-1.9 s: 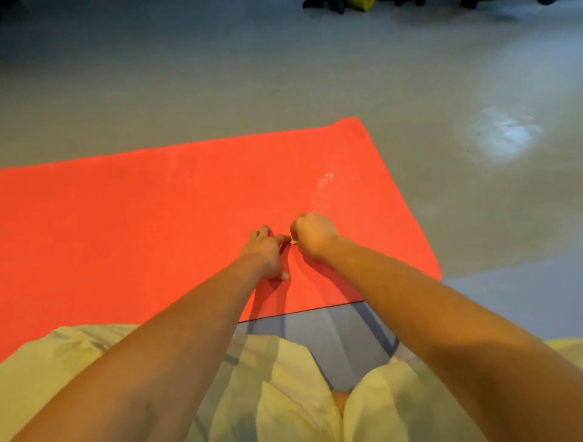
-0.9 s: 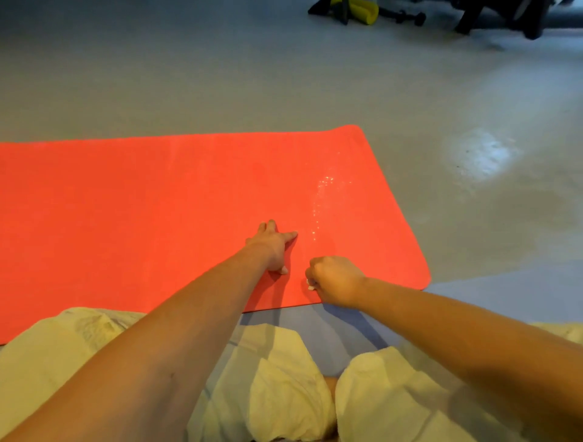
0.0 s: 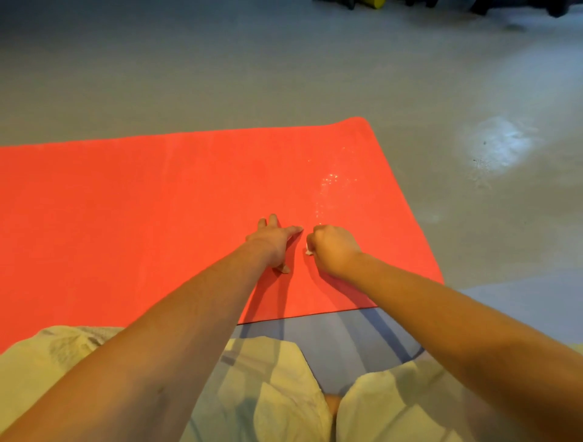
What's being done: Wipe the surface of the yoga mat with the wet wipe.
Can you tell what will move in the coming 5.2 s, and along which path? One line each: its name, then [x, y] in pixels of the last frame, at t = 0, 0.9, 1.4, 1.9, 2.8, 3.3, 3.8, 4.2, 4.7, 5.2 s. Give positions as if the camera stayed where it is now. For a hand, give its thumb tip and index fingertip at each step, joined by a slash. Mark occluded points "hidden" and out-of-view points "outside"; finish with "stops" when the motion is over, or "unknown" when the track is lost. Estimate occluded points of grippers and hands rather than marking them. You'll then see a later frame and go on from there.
small crumpled white wet wipe: [310, 252] [321, 272] [313, 257] [307, 234] [302, 195] [296, 156] [300, 163] [295, 129] [298, 130] [303, 170]
left hand: [287, 276]/[299, 227] [287, 274]/[299, 222] [286, 271]/[301, 221] [288, 272]/[300, 217] [281, 208]/[280, 196] [284, 199]/[283, 179] [290, 188]/[288, 170] stops
right hand: [314, 250]/[313, 249] [329, 269]/[325, 270] [321, 256]/[315, 256] [315, 236]/[308, 237] [313, 200]/[305, 200] [303, 160]/[297, 159] [309, 166]/[303, 166] [301, 131]/[298, 131] [303, 133]/[300, 133] [309, 175]/[305, 175]

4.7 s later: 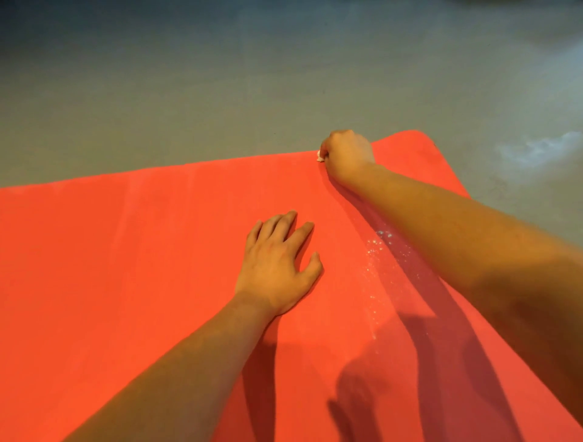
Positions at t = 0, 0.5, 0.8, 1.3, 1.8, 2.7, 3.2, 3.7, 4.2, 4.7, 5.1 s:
small crumpled white wet wipe: [321, 157] [335, 227] [326, 198] [363, 328] [371, 390] outside outside outside [401, 378] [372, 283] [390, 343]
left hand: [314, 255]/[309, 224] [316, 255]/[309, 225] [314, 252]/[307, 225] [314, 251]/[306, 226] [313, 283]/[309, 258] outside/[315, 382] outside/[357, 338] [377, 431]/[356, 339] [377, 387]/[350, 307] [354, 353]/[341, 271] [346, 277]/[345, 266]
right hand: [329, 161]/[324, 159] [345, 238]/[338, 235] [338, 202]/[327, 199] [377, 347]/[372, 347] [387, 405]/[383, 399] outside outside outside [418, 389]/[402, 379] [385, 291]/[376, 282] [411, 354]/[398, 351]

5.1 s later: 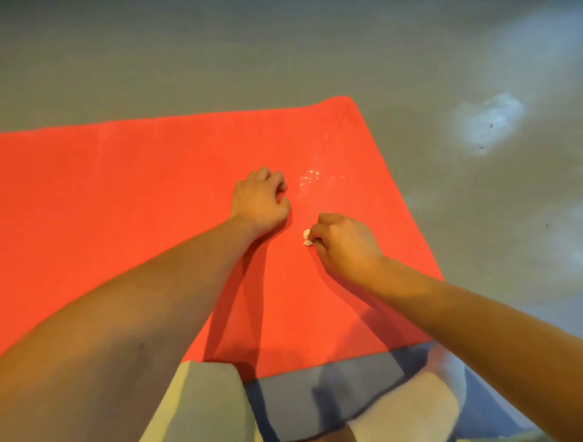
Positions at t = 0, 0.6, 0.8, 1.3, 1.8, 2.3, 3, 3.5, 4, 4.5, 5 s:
small crumpled white wet wipe: [307, 238] [296, 178] [297, 190] [281, 117] [280, 114] [286, 130] [308, 172] [305, 174] [304, 168] [318, 226] [328, 286]
left hand: [282, 201]/[282, 194] [279, 184]/[278, 168] [279, 179]/[277, 165] [290, 179]/[281, 159] [291, 177]/[283, 158] [291, 177]/[283, 158] [292, 178]/[284, 163] [289, 177]/[284, 163] [288, 177]/[285, 167] [291, 185]/[287, 182] [296, 236]/[293, 229]
right hand: [320, 243]/[313, 243] [306, 182]/[299, 183] [308, 193]/[301, 195] [288, 122]/[285, 120] [287, 117]/[285, 114] [296, 134]/[292, 133] [317, 178]/[312, 179] [315, 179]/[309, 180] [312, 171]/[308, 171] [325, 230]/[321, 229] [333, 289]/[334, 287]

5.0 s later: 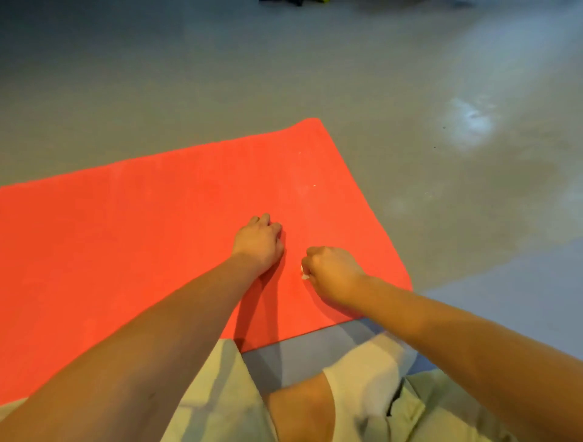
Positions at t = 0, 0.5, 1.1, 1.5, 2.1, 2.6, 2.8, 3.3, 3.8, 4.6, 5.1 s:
small crumpled white wet wipe: [304, 272] [311, 286] [326, 297] [294, 306] [285, 323] [279, 288] [286, 312] [275, 286] [265, 226] [268, 227] [261, 178]
red-orange yoga mat: [151, 255] [151, 255] [144, 250] [131, 250] stops
left hand: [278, 237]/[276, 231] [320, 325]/[288, 304] [292, 309]/[296, 298] [252, 317]/[263, 311] [262, 335]/[260, 282] [264, 320]/[259, 264] [262, 313]/[259, 263] [258, 290]/[254, 247] [256, 276]/[248, 218] [257, 225]/[248, 197] [255, 207]/[249, 194]
right hand: [308, 274]/[310, 274] [316, 287]/[316, 282] [340, 321]/[332, 299] [307, 328]/[301, 309] [294, 319]/[284, 319] [276, 291]/[286, 283] [287, 312]/[291, 306] [281, 283]/[283, 282] [270, 224]/[270, 223] [272, 223]/[275, 224] [264, 178]/[267, 175]

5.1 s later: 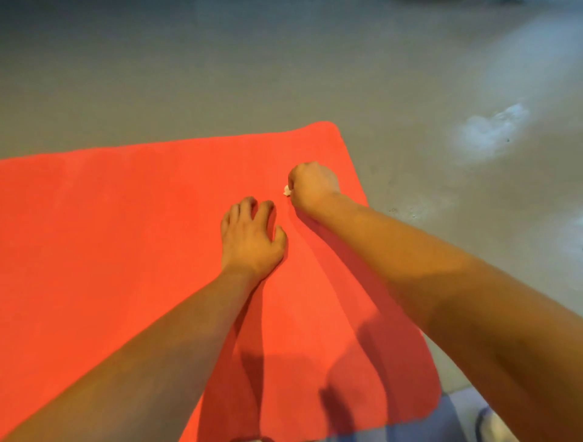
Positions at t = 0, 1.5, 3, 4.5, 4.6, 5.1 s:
small crumpled white wet wipe: [287, 190] [281, 137] [297, 215] [325, 351] [324, 325] [351, 409]
left hand: [278, 230]/[270, 211] [291, 208]/[280, 187] [278, 203]/[278, 194] [292, 287]/[284, 263] [302, 312]/[287, 275] [314, 365]/[300, 276]
right hand: [291, 192]/[295, 188] [284, 138]/[290, 137] [307, 217]/[305, 220] [338, 354]/[334, 349] [335, 325]/[330, 321] [370, 407]/[361, 403]

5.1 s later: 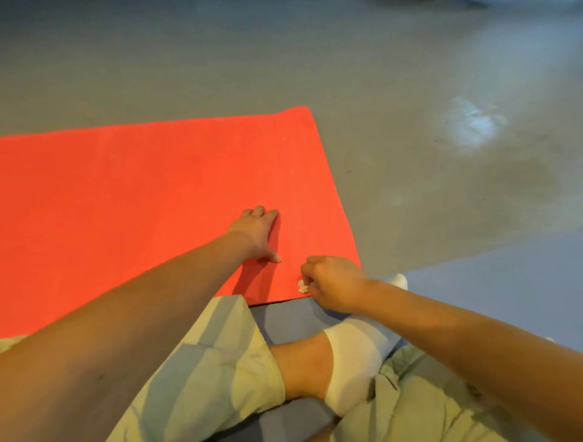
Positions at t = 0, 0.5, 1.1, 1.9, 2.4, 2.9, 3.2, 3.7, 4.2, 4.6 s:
small crumpled white wet wipe: [302, 286] [307, 285] [299, 254] [291, 216] [284, 158] [278, 151] [276, 123] [273, 124] [279, 134] [279, 112]
left hand: [282, 265]/[275, 212] [277, 250]/[280, 208] [279, 241]/[279, 198] [277, 190]/[274, 187] [277, 191]/[273, 176] [272, 173]/[271, 158] [273, 171]/[272, 155] [291, 168]/[278, 148] stops
right hand: [314, 284]/[310, 283] [316, 289]/[314, 285] [306, 253]/[304, 254] [306, 221]/[299, 221] [291, 159]/[290, 158] [282, 151]/[281, 152] [283, 124]/[280, 124] [278, 124]/[278, 124] [285, 133]/[284, 135] [283, 114]/[284, 114]

